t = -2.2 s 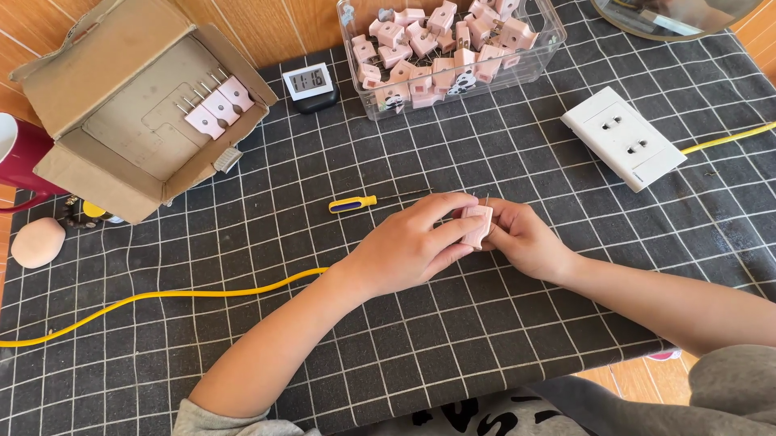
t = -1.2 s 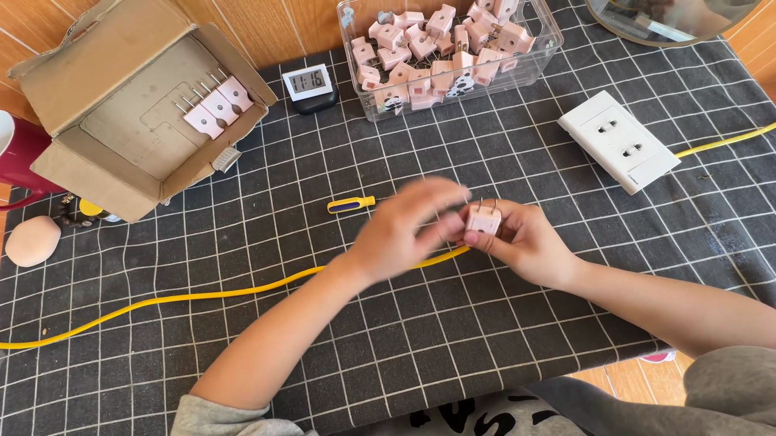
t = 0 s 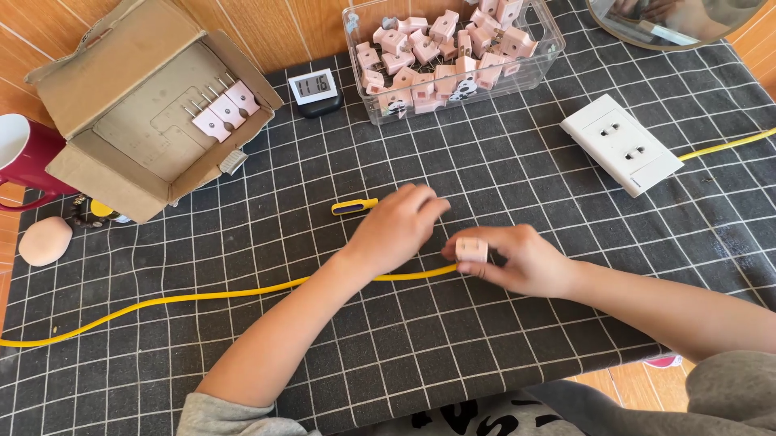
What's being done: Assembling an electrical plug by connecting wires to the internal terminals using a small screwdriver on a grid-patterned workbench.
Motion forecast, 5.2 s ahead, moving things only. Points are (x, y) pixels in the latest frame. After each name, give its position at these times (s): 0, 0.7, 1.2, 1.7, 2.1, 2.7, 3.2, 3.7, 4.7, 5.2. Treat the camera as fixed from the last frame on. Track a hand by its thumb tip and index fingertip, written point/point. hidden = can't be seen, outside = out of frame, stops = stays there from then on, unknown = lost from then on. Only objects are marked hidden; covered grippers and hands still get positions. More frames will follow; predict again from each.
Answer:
pink plug with yellow cable: (472, 252) (476, 228) (473, 227) (439, 187) (440, 189) (447, 201) (457, 216) (460, 219) (474, 216) (473, 208)
left hand: (435, 215)/(441, 211) (471, 236)/(474, 231) (477, 234)/(476, 206) (440, 191)/(439, 177) (440, 192)/(442, 177) (449, 205)/(450, 188) (460, 222)/(457, 200) (462, 224)/(457, 203) (422, 211)/(423, 184) (335, 158)/(367, 168)
right hand: (457, 270)/(445, 245) (459, 256)/(449, 211) (465, 255)/(454, 205) (457, 269)/(447, 209) (448, 290)/(431, 242) (467, 231)/(465, 228) (491, 202)/(492, 201) (479, 200)/(480, 197) (465, 236)/(473, 222) (468, 219)/(468, 210)

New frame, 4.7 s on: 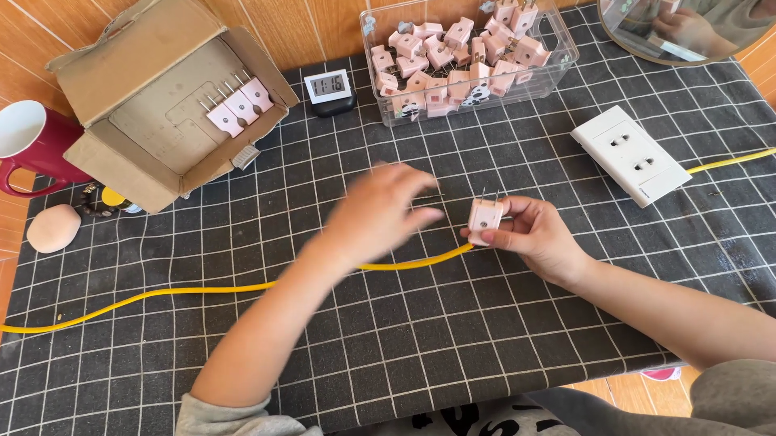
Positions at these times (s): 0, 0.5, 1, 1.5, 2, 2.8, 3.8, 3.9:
small yellow screwdriver: (384, 198) (391, 195) (483, 373) (503, 364) (416, 212) (436, 234) (447, 232) (444, 231)
left hand: (435, 212)/(436, 186) (354, 156)/(386, 166) (466, 408)/(480, 348) (481, 362)/(472, 350) (429, 224)/(433, 207) (455, 247)/(448, 243) (437, 244)/(462, 215) (439, 244)/(470, 216)
right hand: (476, 239)/(484, 225) (479, 222)/(479, 214) (485, 221)/(483, 211) (483, 223)/(479, 212) (478, 218)/(478, 212) (472, 228)/(478, 218) (481, 227)/(486, 215) (481, 228)/(485, 215)

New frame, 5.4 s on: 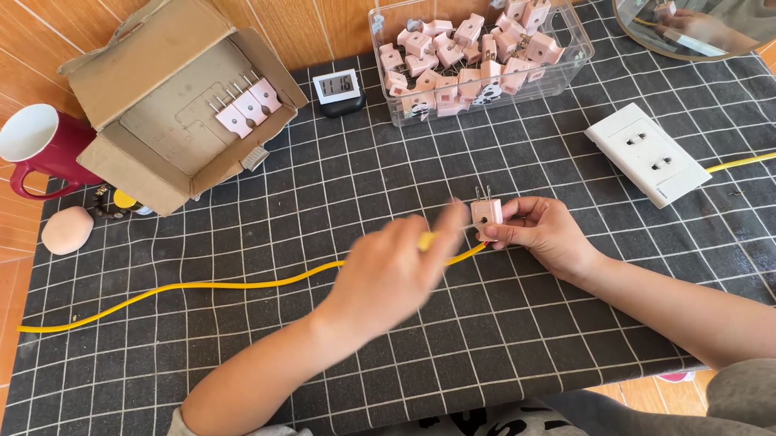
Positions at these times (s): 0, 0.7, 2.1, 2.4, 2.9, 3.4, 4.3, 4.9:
pink plug with yellow cable: (486, 217) (488, 214) (489, 253) (462, 230) (448, 216) (451, 227) stops
small yellow screwdriver: (428, 240) (471, 228) (358, 182) stops
white power socket with cord: (647, 154) (647, 154) (647, 154) (636, 146) (488, 233) (475, 240) (468, 231) (470, 232)
left hand: (446, 238)/(460, 209) (455, 246)/(468, 243) (485, 273)/(487, 251) (449, 233)/(449, 226) (452, 222)/(450, 198) (468, 235)/(452, 221) (444, 275)/(441, 201) (443, 273)/(445, 209)
right hand: (490, 234)/(493, 225) (493, 229)/(496, 222) (494, 260)/(483, 218) (594, 180)/(677, 134) (484, 270)/(477, 202) (489, 277)/(469, 216) (482, 272)/(470, 193) (483, 271)/(464, 208)

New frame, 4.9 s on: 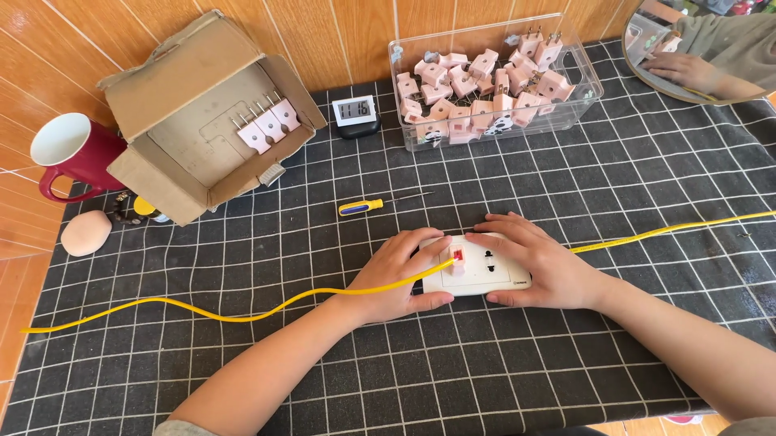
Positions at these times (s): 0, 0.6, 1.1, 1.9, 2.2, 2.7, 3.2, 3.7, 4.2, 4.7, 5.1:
right hand: (487, 301)/(471, 237) (489, 300)/(479, 216) (487, 300)/(470, 237) (486, 300)/(470, 236) (487, 302)/(477, 219) (485, 300)/(469, 236) (488, 300)/(479, 214) (486, 300)/(469, 237) (488, 301)/(472, 225) (487, 301)/(469, 236) (488, 302)/(477, 218)

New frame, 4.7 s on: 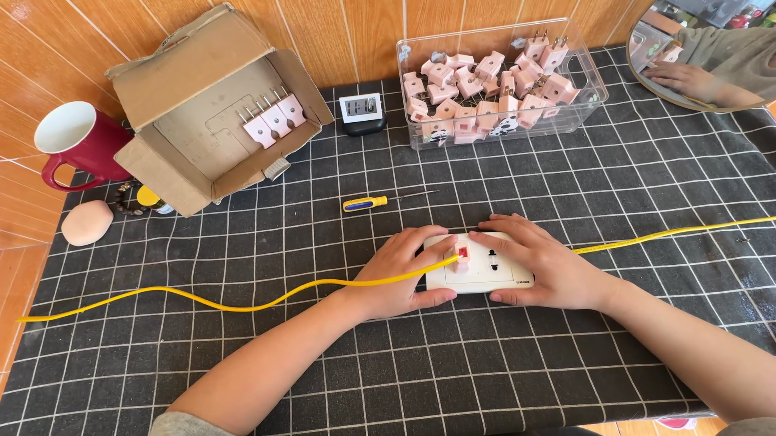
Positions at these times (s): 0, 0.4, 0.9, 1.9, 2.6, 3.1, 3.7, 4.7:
right hand: (491, 301)/(474, 236) (492, 302)/(483, 218) (491, 300)/(474, 236) (492, 301)/(479, 225) (491, 300)/(475, 236) stops

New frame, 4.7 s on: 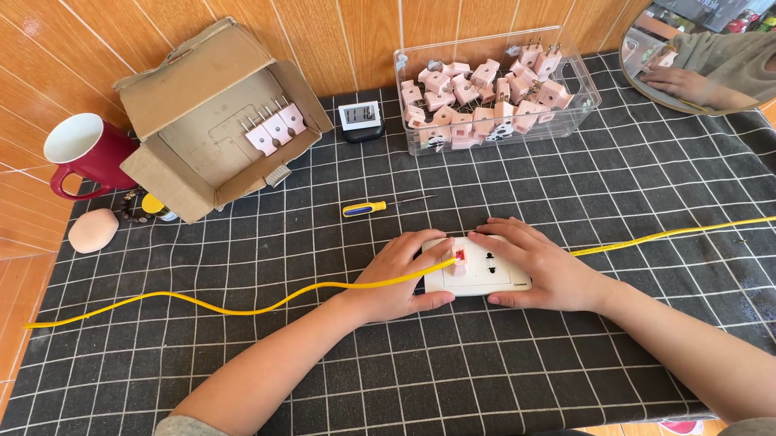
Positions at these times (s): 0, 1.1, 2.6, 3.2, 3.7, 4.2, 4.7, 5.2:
pink plug with yellow cable: (458, 260) (458, 260) (497, 258) stops
left hand: (449, 300)/(455, 240) (449, 301)/(456, 236) (503, 272)/(495, 254) (456, 299)/(457, 239) (453, 302)/(457, 232) (454, 300)/(460, 230) (454, 299)/(459, 231) (455, 299)/(460, 239)
right hand: (488, 304)/(473, 238) (489, 303)/(473, 237) (490, 305)/(482, 235) (491, 308)/(481, 238) (492, 307)/(482, 225) (490, 305)/(479, 235) (492, 306)/(480, 226) (490, 305)/(478, 238)

